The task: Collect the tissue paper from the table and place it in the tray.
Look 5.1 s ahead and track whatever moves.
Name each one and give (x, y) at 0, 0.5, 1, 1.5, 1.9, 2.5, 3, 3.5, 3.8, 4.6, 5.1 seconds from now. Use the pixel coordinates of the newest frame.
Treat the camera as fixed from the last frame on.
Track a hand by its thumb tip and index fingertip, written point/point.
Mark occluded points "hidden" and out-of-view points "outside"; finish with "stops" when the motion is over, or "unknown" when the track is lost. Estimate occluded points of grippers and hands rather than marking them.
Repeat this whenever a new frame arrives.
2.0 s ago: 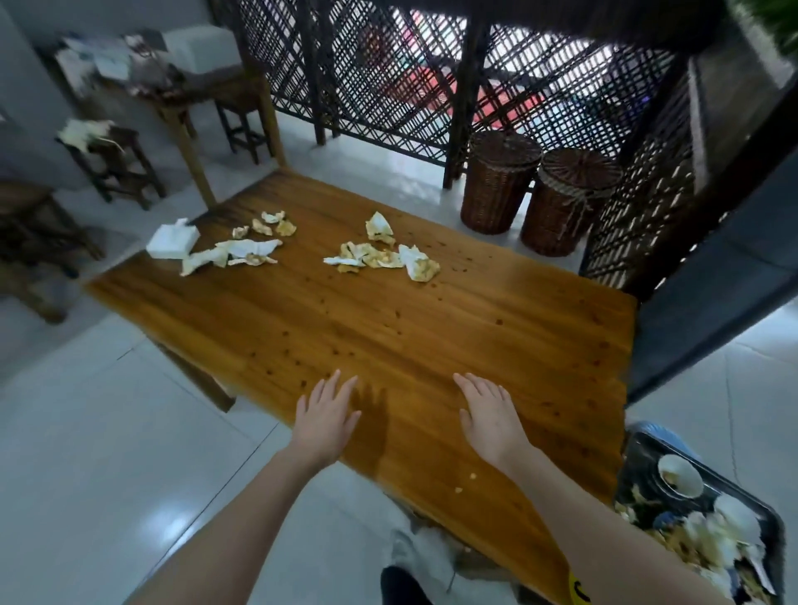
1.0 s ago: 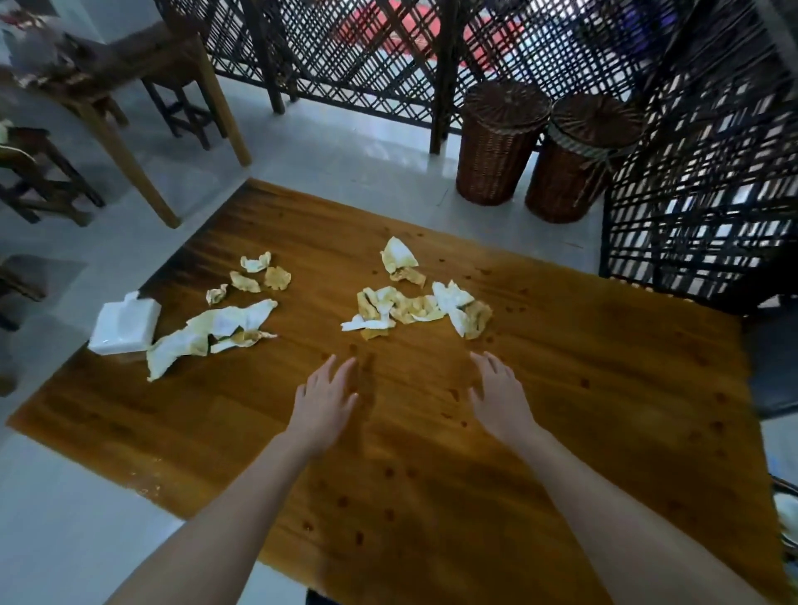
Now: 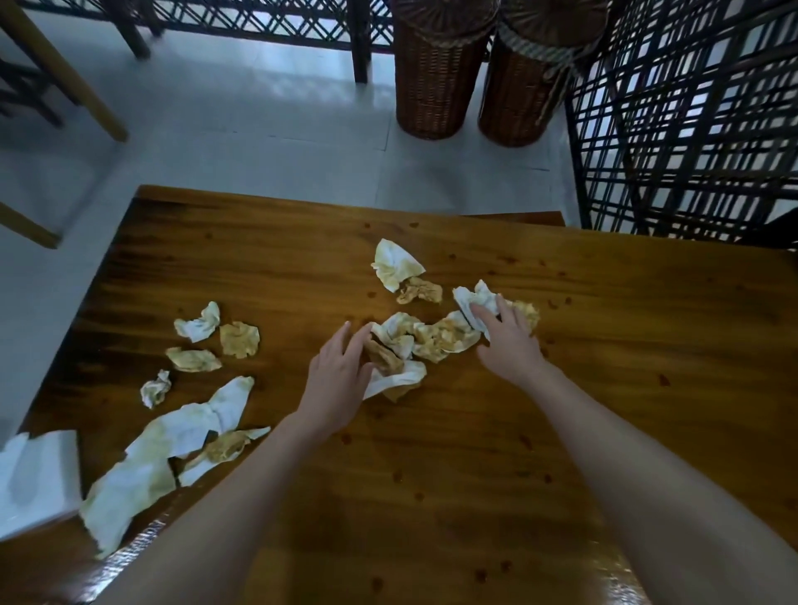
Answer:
crumpled white tissue with brown stain: (486, 308) (486, 331) (545, 349) (570, 381) (605, 408) outside outside outside outside outside outside
wad of yellow-stained tissues: (421, 337) (426, 343) (432, 341) (424, 346) (441, 356) (617, 473) outside outside outside outside outside
left hand: (368, 358)/(367, 321) (396, 362)/(385, 321) (468, 374)/(455, 324) (446, 360)/(447, 353) (461, 378)/(470, 375) (666, 535)/(688, 522) outside outside outside outside outside
right hand: (483, 346)/(473, 304) (502, 340)/(492, 331) (561, 366)/(552, 349) (589, 403)/(580, 386) (630, 438)/(622, 415) outside outside outside outside outside outside

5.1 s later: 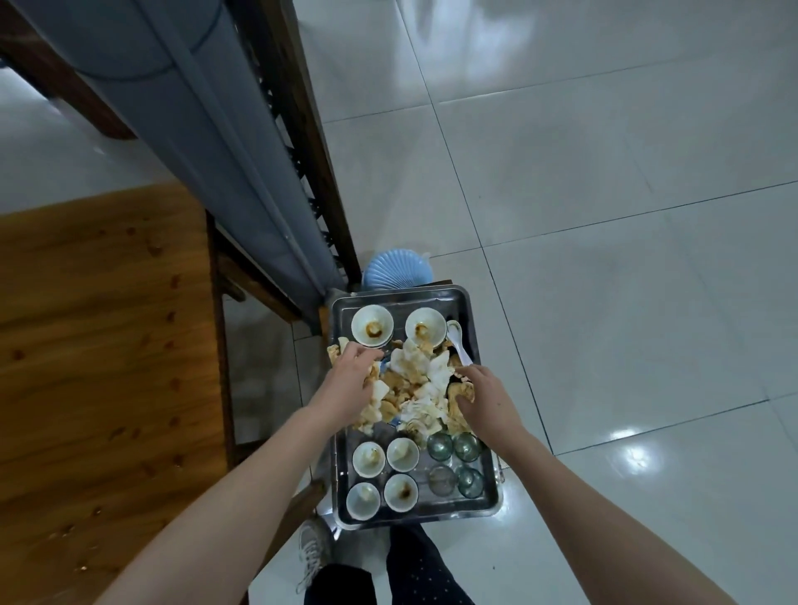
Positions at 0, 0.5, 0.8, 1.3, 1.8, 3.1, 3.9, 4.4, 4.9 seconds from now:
wad of yellow-stained tissues: (358, 372) (375, 407) (375, 407) hidden hidden hidden hidden hidden hidden
left hand: (370, 380)/(384, 349) (382, 412)/(383, 348) (332, 418)/(325, 355) (85, 525)/(74, 467) outside outside outside outside outside
right hand: (458, 392)/(456, 365) (482, 393)/(478, 370) (458, 389)/(452, 362) (268, 469)/(256, 427) outside outside outside outside outside

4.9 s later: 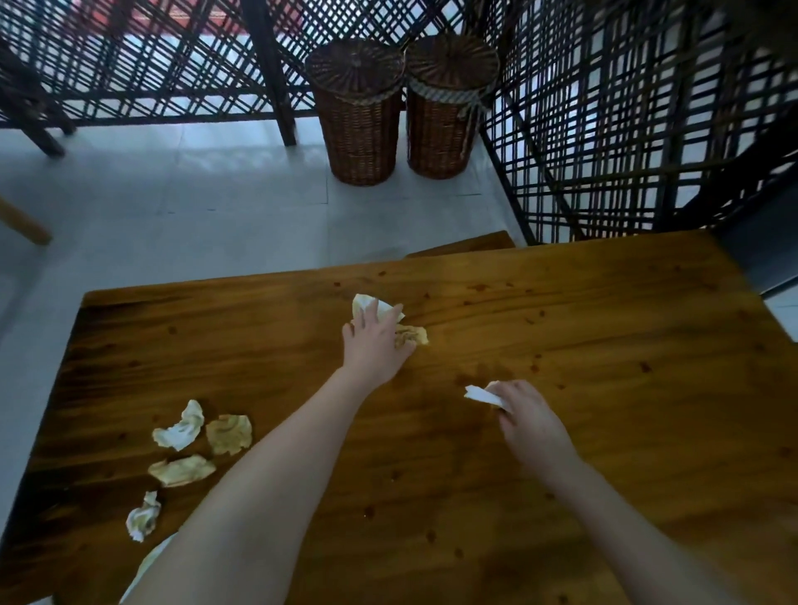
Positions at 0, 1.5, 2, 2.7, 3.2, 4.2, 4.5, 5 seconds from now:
white tissue with pointed tail: (484, 395) (519, 422) (627, 453) outside outside outside outside outside
crumpled white and brown tissue clump: (389, 319) (464, 408) (595, 479) outside outside outside outside outside
left hand: (411, 338)/(398, 302) (439, 408)/(464, 382) (573, 484)/(595, 454) outside outside outside outside outside
right hand: (499, 411)/(484, 383) (546, 452)/(531, 419) (725, 528)/(701, 490) outside outside outside outside outside

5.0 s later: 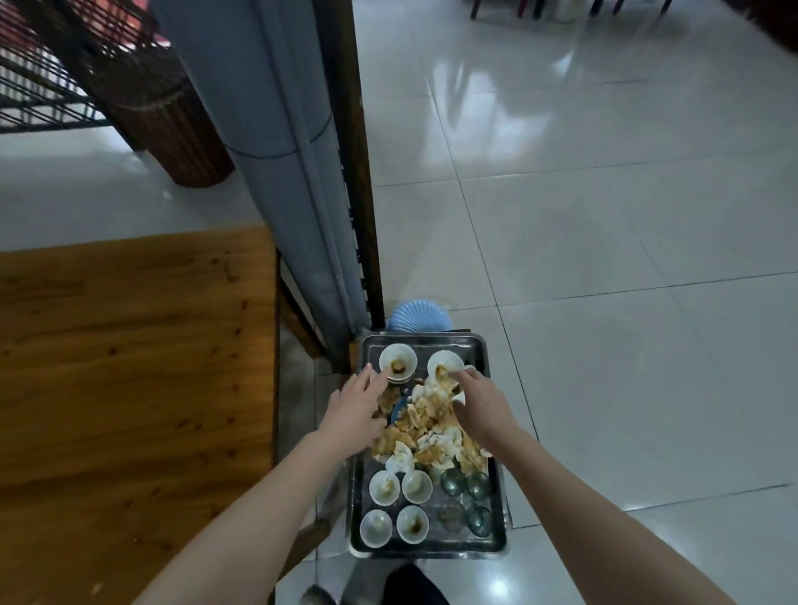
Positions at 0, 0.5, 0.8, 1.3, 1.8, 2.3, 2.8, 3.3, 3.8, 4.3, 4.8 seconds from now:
white tissue with pointed tail: (458, 397) (374, 391) stops
left hand: (385, 416)/(385, 364) (247, 457)/(243, 417) (132, 539)/(130, 494) outside outside outside outside outside outside (191, 597)/(187, 575) (207, 583)/(203, 563)
right hand: (459, 399)/(450, 371) (357, 426)/(343, 393) (269, 484)/(254, 451) outside/(55, 573) outside outside outside outside (257, 594)/(251, 573) (282, 538)/(276, 524) (296, 518)/(299, 499)

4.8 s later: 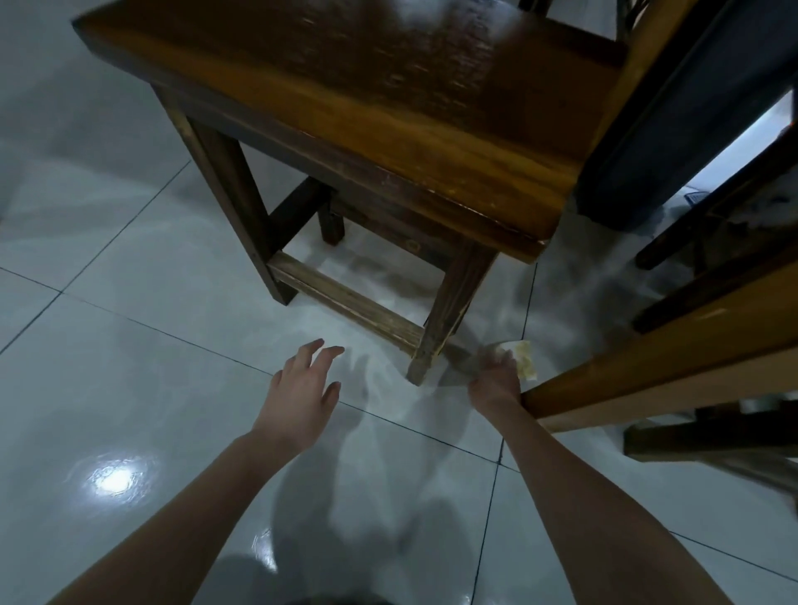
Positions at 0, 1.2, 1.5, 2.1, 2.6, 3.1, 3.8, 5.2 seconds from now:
small yellowish-white tissue scrap: (516, 359) (477, 359) (494, 368) hidden hidden hidden hidden hidden
left hand: (335, 380)/(338, 344) (322, 398)/(321, 357) (301, 407)/(304, 353) unknown
right hand: (479, 380)/(488, 355) (457, 396)/(474, 356) (496, 417)/(485, 367) unknown

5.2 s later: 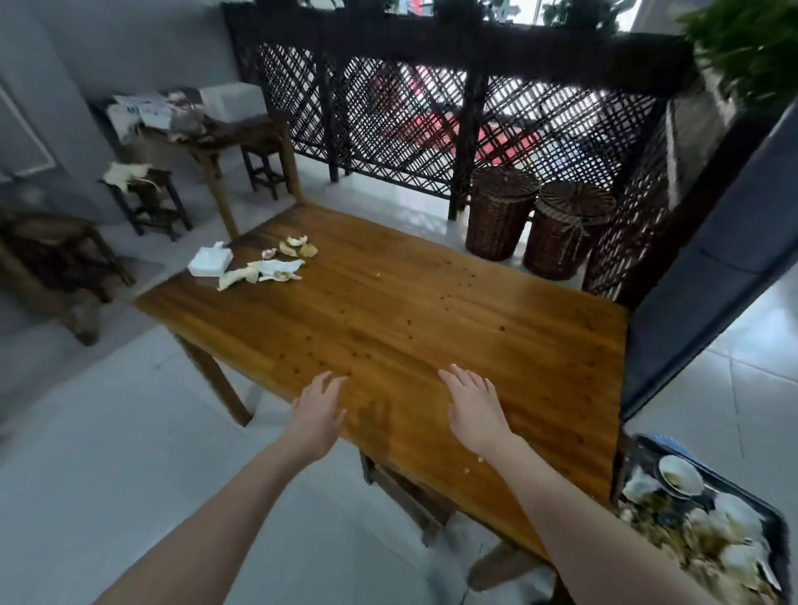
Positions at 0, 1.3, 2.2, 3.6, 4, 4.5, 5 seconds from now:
long stained white tissue: (278, 268) (278, 268) (278, 267) (309, 270) (310, 268) (309, 270) (334, 285)
small oblong yellowed tissue: (287, 250) (287, 250) (287, 250) (287, 250) (289, 258) (281, 258) (303, 271)
left hand: (346, 405)/(343, 374) (199, 299)/(196, 282) (240, 273)/(247, 260) (269, 275)/(289, 245) (271, 275)/(293, 260) (273, 255)/(287, 253) (294, 268)/(310, 264)
right hand: (454, 399)/(442, 362) (283, 280)/(277, 262) (272, 278)/(275, 259) (317, 272)/(314, 269) (318, 268)/(317, 267) (316, 272)/(315, 268) (339, 290)/(340, 284)

